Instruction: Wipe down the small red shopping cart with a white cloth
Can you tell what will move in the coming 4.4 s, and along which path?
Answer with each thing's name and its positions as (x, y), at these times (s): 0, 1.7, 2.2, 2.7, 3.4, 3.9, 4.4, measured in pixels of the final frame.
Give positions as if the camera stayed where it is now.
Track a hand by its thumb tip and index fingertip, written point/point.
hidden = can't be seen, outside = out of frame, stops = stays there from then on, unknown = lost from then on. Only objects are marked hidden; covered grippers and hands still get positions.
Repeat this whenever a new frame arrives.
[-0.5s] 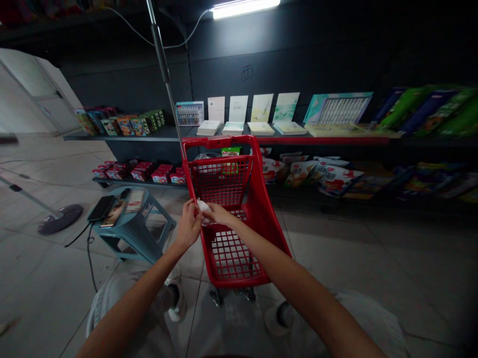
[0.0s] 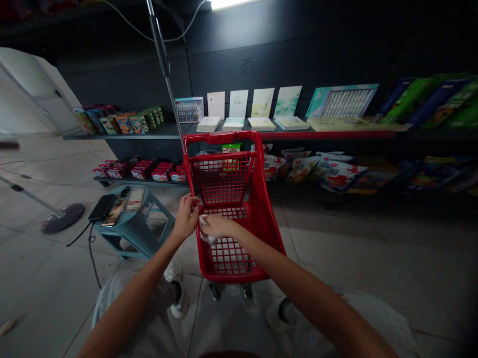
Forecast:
small red shopping cart: (231, 206) (231, 198) (229, 196) (231, 185) (238, 178) (245, 178) (246, 188)
white cloth: hidden hidden (224, 245) (221, 214) (218, 193) (219, 197) (268, 172)
left hand: (196, 207)/(199, 204) (226, 243)/(228, 242) (218, 242)/(215, 242) (211, 223)/(206, 230) (196, 203)/(199, 205) (212, 212)/(209, 214) (202, 214)/(199, 216)

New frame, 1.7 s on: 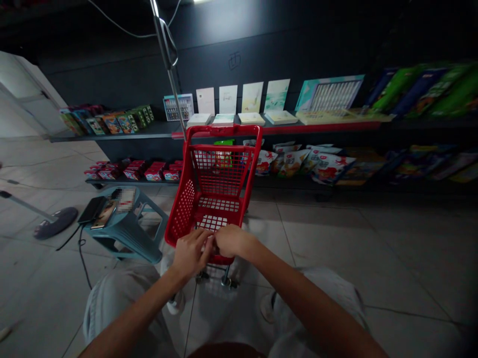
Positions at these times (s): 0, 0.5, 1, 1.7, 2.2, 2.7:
small red shopping cart: (216, 195) (214, 193) (217, 182) (224, 174) (230, 175) (231, 184)
white cloth: hidden (210, 242) (207, 211) (205, 191) (205, 194) (252, 167)
left hand: (211, 240)/(214, 238) (204, 238)/(203, 239) (198, 221)/(194, 228) (183, 202)/(186, 203) (200, 210)/(197, 212) (189, 212)/(186, 214)

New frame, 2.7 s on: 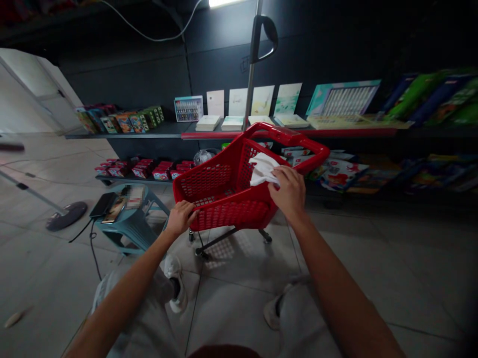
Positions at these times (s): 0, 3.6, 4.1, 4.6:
small red shopping cart: (242, 185) hidden hidden (252, 177)
white cloth: (264, 169) hidden hidden (246, 180)

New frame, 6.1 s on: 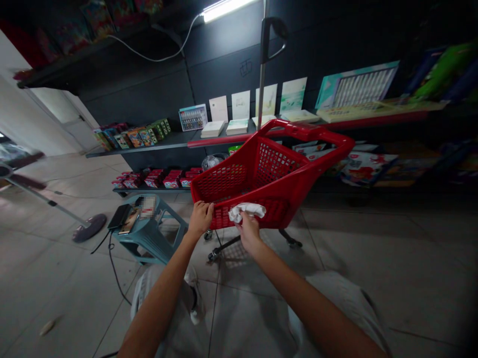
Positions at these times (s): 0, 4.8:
white cloth: (246, 212) (291, 209)
left hand: (213, 205)/(214, 213) (212, 220)/(211, 202)
right hand: (239, 212)/(240, 212) (278, 209)/(282, 207)

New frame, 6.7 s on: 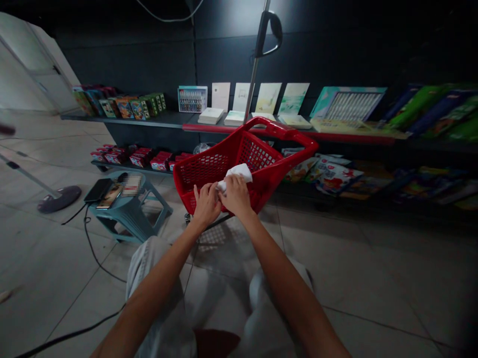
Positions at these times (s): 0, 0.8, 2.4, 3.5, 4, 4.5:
small red shopping cart: (236, 171) (239, 179) (234, 178) (228, 177) stops
white cloth: (237, 175) (279, 172) (274, 194) hidden hidden (234, 212)
left hand: (217, 200)/(218, 183) (211, 204)/(216, 189) (204, 204)/(208, 187) (199, 199)/(201, 189) (195, 199)/(196, 191) (195, 200)/(197, 191)
right hand: (220, 190)/(221, 182) (268, 188)/(267, 181) (277, 199)/(278, 192) unknown

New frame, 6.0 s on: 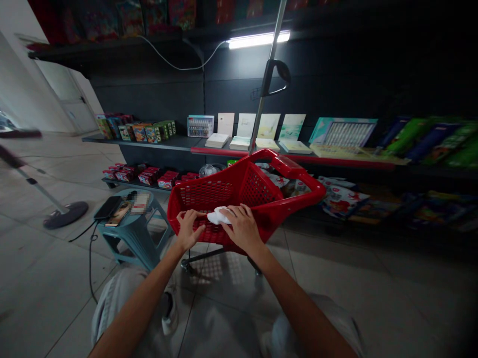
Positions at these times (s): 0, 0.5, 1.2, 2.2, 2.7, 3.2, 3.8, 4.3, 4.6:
small red shopping cart: (238, 202) (235, 207) (244, 206) (245, 192) (240, 189) (233, 193) (228, 192) (226, 191) (224, 192)
white cloth: (218, 216) (255, 210) (281, 205) (227, 217) (225, 207) (240, 191) (253, 173) (238, 176) (212, 186)
left hand: (206, 224)/(206, 217) (200, 218)/(203, 214) (204, 213)/(205, 199) unknown
right hand: (224, 222)/(219, 211) (259, 213)/(255, 205) (290, 211)/(290, 203) (238, 230)/(230, 217) (238, 211)/(233, 203) (253, 189)/(244, 182) (265, 170)/(259, 168) (237, 175)/(245, 172) (209, 186)/(209, 182)

